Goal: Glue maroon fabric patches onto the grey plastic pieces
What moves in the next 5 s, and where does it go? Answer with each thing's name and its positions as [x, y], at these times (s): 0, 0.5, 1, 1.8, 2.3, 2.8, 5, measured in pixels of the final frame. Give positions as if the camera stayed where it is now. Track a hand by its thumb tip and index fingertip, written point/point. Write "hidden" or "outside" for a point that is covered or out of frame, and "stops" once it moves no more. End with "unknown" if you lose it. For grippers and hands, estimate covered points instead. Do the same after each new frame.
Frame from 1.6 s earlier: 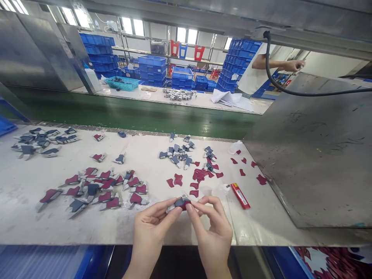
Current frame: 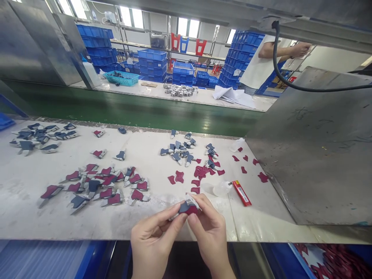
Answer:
grey plastic piece: [187, 207] [184, 204] [181, 211] [181, 213] [183, 212] [178, 212] hidden
maroon fabric patch: [191, 210] [183, 210] [183, 208] [183, 215] [178, 218] hidden hidden
left hand: [185, 216]/[181, 207] [180, 214]/[179, 205] [181, 214]/[181, 206] [185, 216]/[183, 208] [182, 215]/[180, 202] [184, 216]/[182, 209] [209, 119]/[210, 113]
right hand: [188, 213]/[186, 197] [187, 204]/[182, 204] [191, 208]/[187, 207] [191, 216]/[185, 223] [183, 222]/[186, 206] [181, 222]/[181, 207] unknown

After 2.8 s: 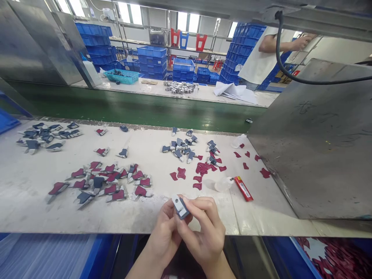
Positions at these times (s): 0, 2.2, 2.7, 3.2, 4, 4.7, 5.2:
grey plastic piece: [180, 207] hidden hidden [41, 135] stops
translucent glue bottle: [223, 184] [223, 184] [223, 184] [220, 190] [213, 207] [206, 205] [210, 207]
grey plastic piece: [249, 121] [249, 121] [265, 79] [177, 172] [180, 197] stops
left hand: [187, 210]/[185, 204] [211, 115]/[211, 110] [219, 118]/[218, 117] [181, 176]/[181, 174] [176, 199]/[178, 196] stops

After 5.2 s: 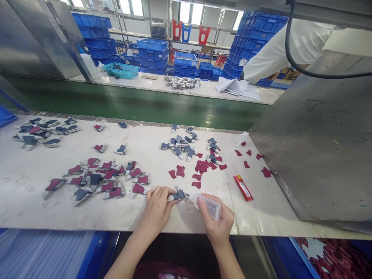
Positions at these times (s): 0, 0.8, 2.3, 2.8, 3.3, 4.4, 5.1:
translucent glue bottle: [209, 206] [202, 206] [228, 185] stops
grey plastic piece: [178, 195] [176, 195] [177, 195] [174, 192] [178, 195] [181, 196] [187, 197]
maroon fabric patch: [196, 184] [196, 184] [196, 184] [196, 184] [195, 185] [197, 228] [188, 199]
left hand: [174, 198]/[175, 196] [172, 198]/[175, 195] [173, 198]/[175, 195] [171, 196]/[172, 193] [173, 199]/[175, 195] [178, 200]/[177, 196] [187, 204]/[184, 191]
right hand: [200, 200]/[201, 197] [193, 201]/[195, 197] [222, 189]/[236, 184] [202, 202]/[197, 192] [195, 208]/[195, 188] [199, 233]/[194, 234] [195, 198]/[192, 196]

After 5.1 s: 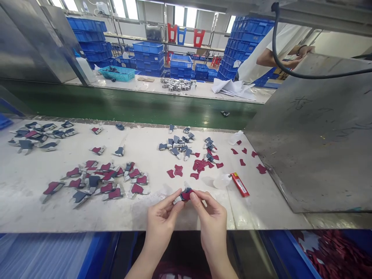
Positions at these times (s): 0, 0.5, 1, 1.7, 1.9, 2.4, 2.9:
maroon fabric patch: [186, 196] [187, 197] [189, 205] [185, 205] [186, 204] [189, 202] [187, 198]
right hand: [192, 195]/[190, 194] [190, 199]/[189, 197] [193, 202]/[187, 190] [190, 205]/[185, 191] [188, 206]/[184, 191] [186, 202]/[184, 190] [187, 204]/[190, 185]

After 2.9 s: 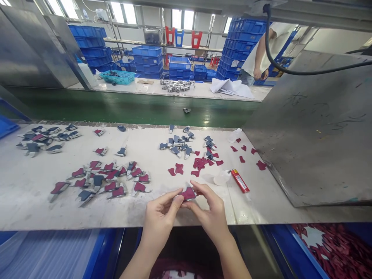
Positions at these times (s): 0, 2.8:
grey plastic piece: [187, 110] [150, 112]
left hand: [183, 196]/[185, 190] [152, 115]/[150, 112]

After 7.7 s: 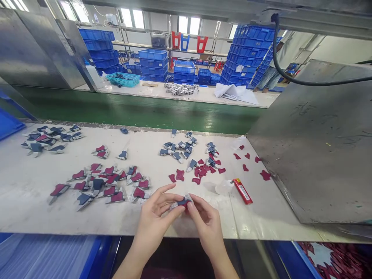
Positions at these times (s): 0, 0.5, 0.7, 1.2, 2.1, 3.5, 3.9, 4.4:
translucent glue bottle: [224, 188] [224, 188] [224, 188] [224, 188] [213, 213] [219, 215] [212, 211] [208, 209]
grey plastic piece: [183, 202] [153, 198] hidden hidden hidden hidden hidden hidden
maroon fabric patch: [170, 200] [153, 196] hidden hidden hidden hidden hidden hidden
grey plastic piece: [164, 152] [164, 152] [164, 152] [170, 152] [185, 201] stops
left hand: [183, 206]/[175, 187] [145, 193]/[139, 188] [115, 176]/[114, 172] [170, 155]/[172, 151] [184, 205]/[185, 194] stops
right hand: [189, 205]/[186, 196] [171, 212]/[170, 194] [205, 201]/[208, 193] [207, 194]/[217, 182] [205, 207]/[207, 204] [213, 208]/[211, 208] [204, 205]/[204, 203] [200, 205]/[200, 201]

